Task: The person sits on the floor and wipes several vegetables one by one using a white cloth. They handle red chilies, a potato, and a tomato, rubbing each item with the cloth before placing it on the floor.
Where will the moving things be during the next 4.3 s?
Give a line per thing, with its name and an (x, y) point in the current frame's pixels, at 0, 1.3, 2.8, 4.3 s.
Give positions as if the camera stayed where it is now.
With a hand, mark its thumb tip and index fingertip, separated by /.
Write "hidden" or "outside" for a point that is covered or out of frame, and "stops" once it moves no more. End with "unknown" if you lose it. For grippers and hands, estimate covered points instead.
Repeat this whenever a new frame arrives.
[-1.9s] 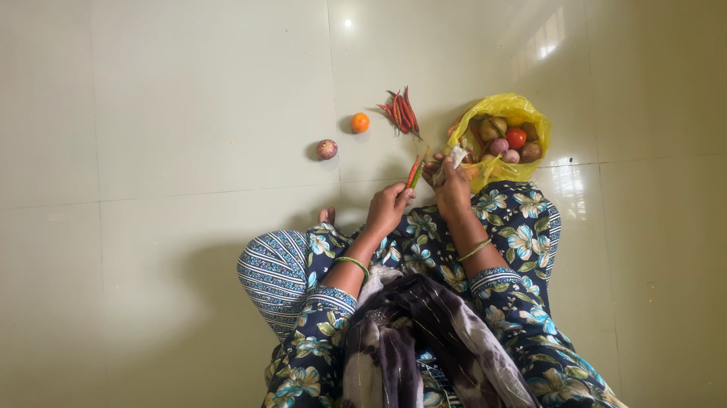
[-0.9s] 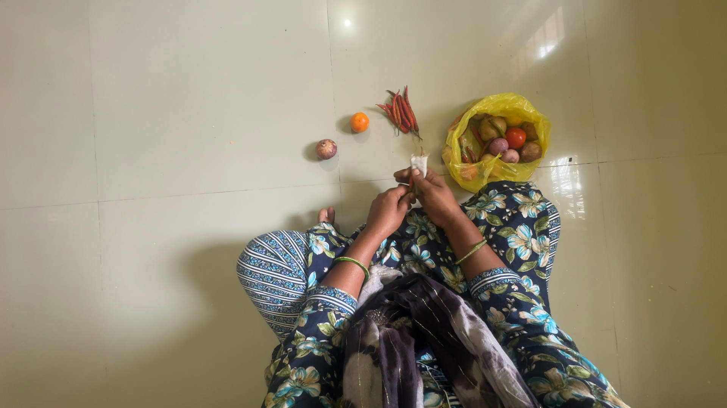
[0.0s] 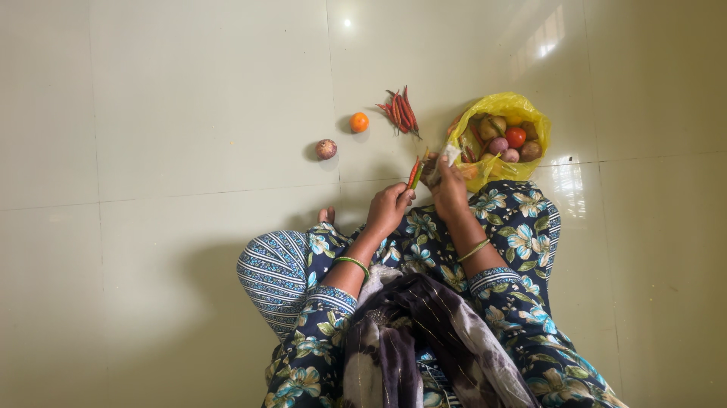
white cloth: (451, 154) (444, 156) (436, 160) (455, 162)
left hand: (412, 190)/(411, 195) (417, 199)/(412, 203) stops
right hand: (445, 156)/(431, 156) (435, 161)/(424, 167) (430, 163)/(418, 174) (449, 164)/(437, 162)

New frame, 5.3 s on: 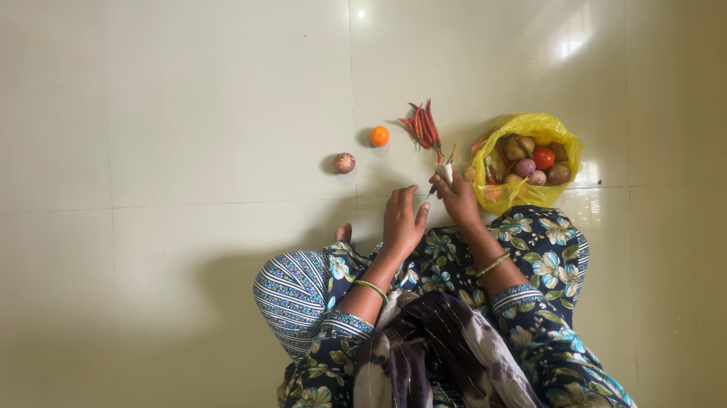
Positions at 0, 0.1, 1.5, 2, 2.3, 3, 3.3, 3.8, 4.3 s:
white cloth: (445, 172) (445, 162) (427, 125) (432, 171) (460, 170) (542, 146) (534, 134) (525, 131) hidden
small bunch of red and green chilies: (441, 175) (439, 162) (414, 121) (425, 129) stops
yellow-brown potato: (519, 147) (519, 147) (519, 147) (519, 147) (519, 147) (519, 147) (519, 147) (519, 147) (502, 140)
left hand: (427, 205)/(415, 187) (426, 206)/(416, 187) (430, 204)/(422, 182) (424, 198)/(404, 173) (419, 201)/(402, 175) (410, 202)/(399, 182) (412, 202)/(403, 184) stops
right hand: (435, 178)/(436, 181) (435, 168)/(438, 165) (420, 131)/(432, 133) (427, 181)/(432, 175) (462, 179)/(468, 175) (542, 148)/(546, 142) (520, 160)/(528, 139) (523, 151)/(525, 138) (490, 147)/(524, 122)

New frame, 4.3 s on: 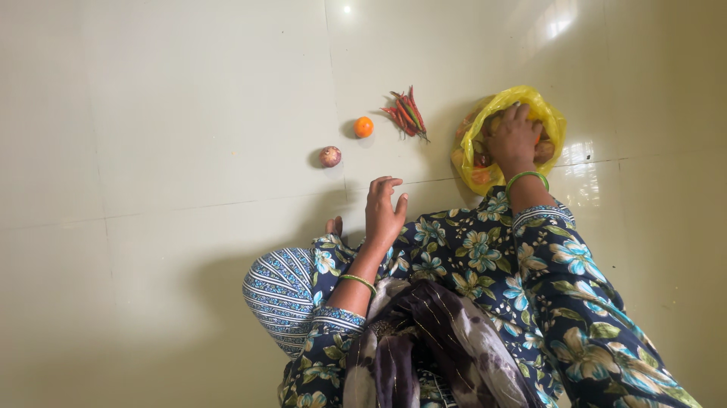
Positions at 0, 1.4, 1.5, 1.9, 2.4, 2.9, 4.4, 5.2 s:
white cloth: hidden (421, 162) (421, 162) (408, 168) (407, 169) (412, 163) hidden (407, 171)
yellow-brown potato: (498, 125) (414, 186) (411, 184) (391, 171) (411, 190) (410, 181) (413, 182) (389, 177)
left hand: (405, 196)/(399, 182) (418, 192)/(405, 174) (415, 190)/(401, 172) (395, 180)/(381, 164) (416, 199)/(406, 173) (412, 195)/(398, 166) (415, 197)/(401, 169) (393, 184)/(376, 168)
right hand: (486, 133)/(520, 104) (417, 206)/(420, 168) (415, 206)/(419, 169) (411, 211)/(405, 175) (424, 211)/(406, 173) (424, 208)/(420, 163) (430, 182)/(419, 171) (403, 215)/(407, 173)

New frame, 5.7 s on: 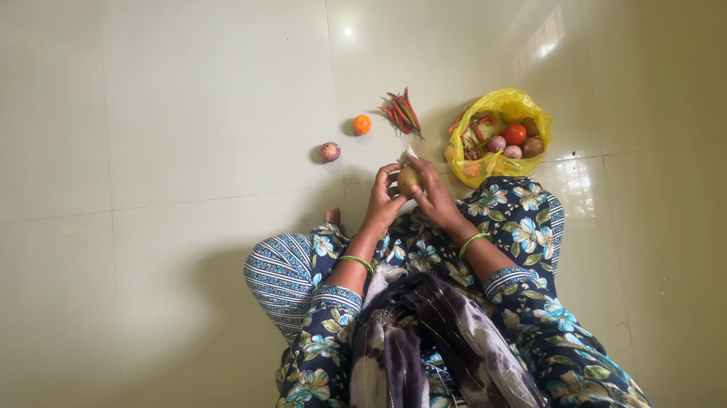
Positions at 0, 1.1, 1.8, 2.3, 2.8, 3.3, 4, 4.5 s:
yellow-brown potato: (408, 179) (391, 169) (412, 175) (392, 164) (396, 168) (414, 176) (391, 164) (395, 170)
left hand: (416, 189)/(402, 166) (396, 176)/(384, 159) (410, 184)/(404, 165) (389, 172)/(376, 151) (401, 179)/(390, 157) (414, 187)/(406, 162) (392, 173)/(376, 151) (402, 180)/(390, 156)
right hand: (409, 185)/(411, 156) (399, 206)/(402, 163) (424, 177)/(414, 159) (410, 189)/(410, 159) (399, 205)/(401, 164) (420, 179)/(416, 157) (409, 191)/(412, 161) (399, 204)/(402, 164)

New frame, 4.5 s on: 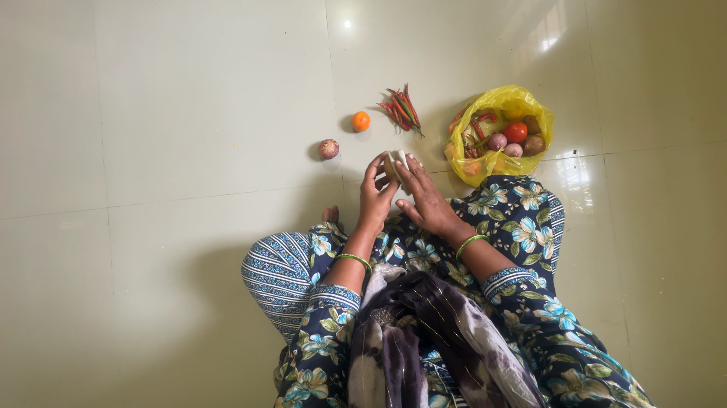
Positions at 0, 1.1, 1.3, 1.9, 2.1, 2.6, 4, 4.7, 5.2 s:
white cloth: (400, 159) (418, 169) (410, 163) (404, 154) (406, 156) (408, 154) hidden (419, 165) (415, 161)
yellow-brown potato: (393, 168) (401, 165) (391, 163) (404, 174) (408, 176) (412, 171) (408, 180) (418, 181) (403, 168)
left hand: (399, 178)/(387, 154) (399, 174)/(387, 151) (391, 171)/(377, 150) (408, 183)/(400, 160) (412, 184)/(403, 161) (407, 179)/(401, 161) (412, 185)/(405, 167) (417, 191)/(400, 162) (404, 178)/(390, 155)
right hand: (396, 202)/(399, 162) (418, 177)/(413, 159) (411, 184)/(409, 158) (397, 197)/(405, 155) (408, 184)/(408, 154) (429, 168)/(415, 156) (414, 180)/(404, 166) (440, 161)/(414, 162) (423, 169)/(413, 150)

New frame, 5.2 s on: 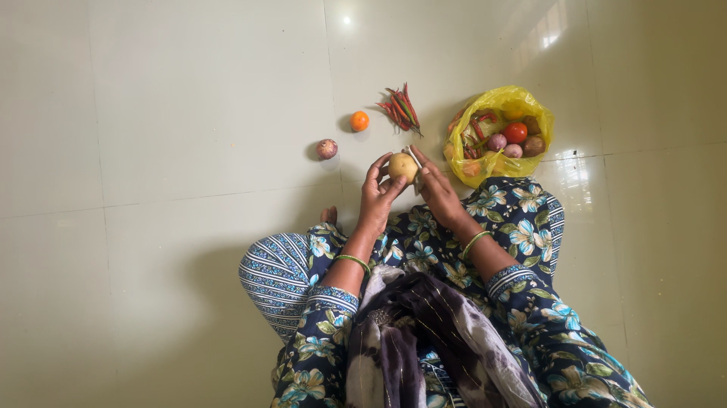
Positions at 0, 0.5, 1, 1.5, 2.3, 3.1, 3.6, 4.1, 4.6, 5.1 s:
white cloth: (415, 161) (405, 166) (420, 166) (415, 162) (422, 163) (405, 167) (412, 169) (414, 161) (405, 166) (397, 170)
yellow-brown potato: (402, 168) (395, 166) (403, 167) (399, 167) (409, 172) (409, 186) (419, 183) (403, 170) (397, 173) (402, 184)
left hand: (403, 178)/(390, 155) (396, 173)/(388, 158) (399, 175)/(393, 157) (403, 178)/(385, 158) (406, 183)/(399, 156) (419, 191)/(413, 168) (419, 198)/(399, 162) (401, 179)/(392, 162) (396, 180)/(391, 164) (399, 182)/(403, 171)
right hand: (422, 169)/(412, 150) (415, 183)/(409, 157) (422, 173)/(416, 159) (420, 175)/(419, 167) (429, 169)/(426, 163) (415, 182)/(408, 173) (431, 164)/(414, 167) (422, 170)/(413, 159) (416, 178)/(408, 162) (412, 185)/(399, 172)

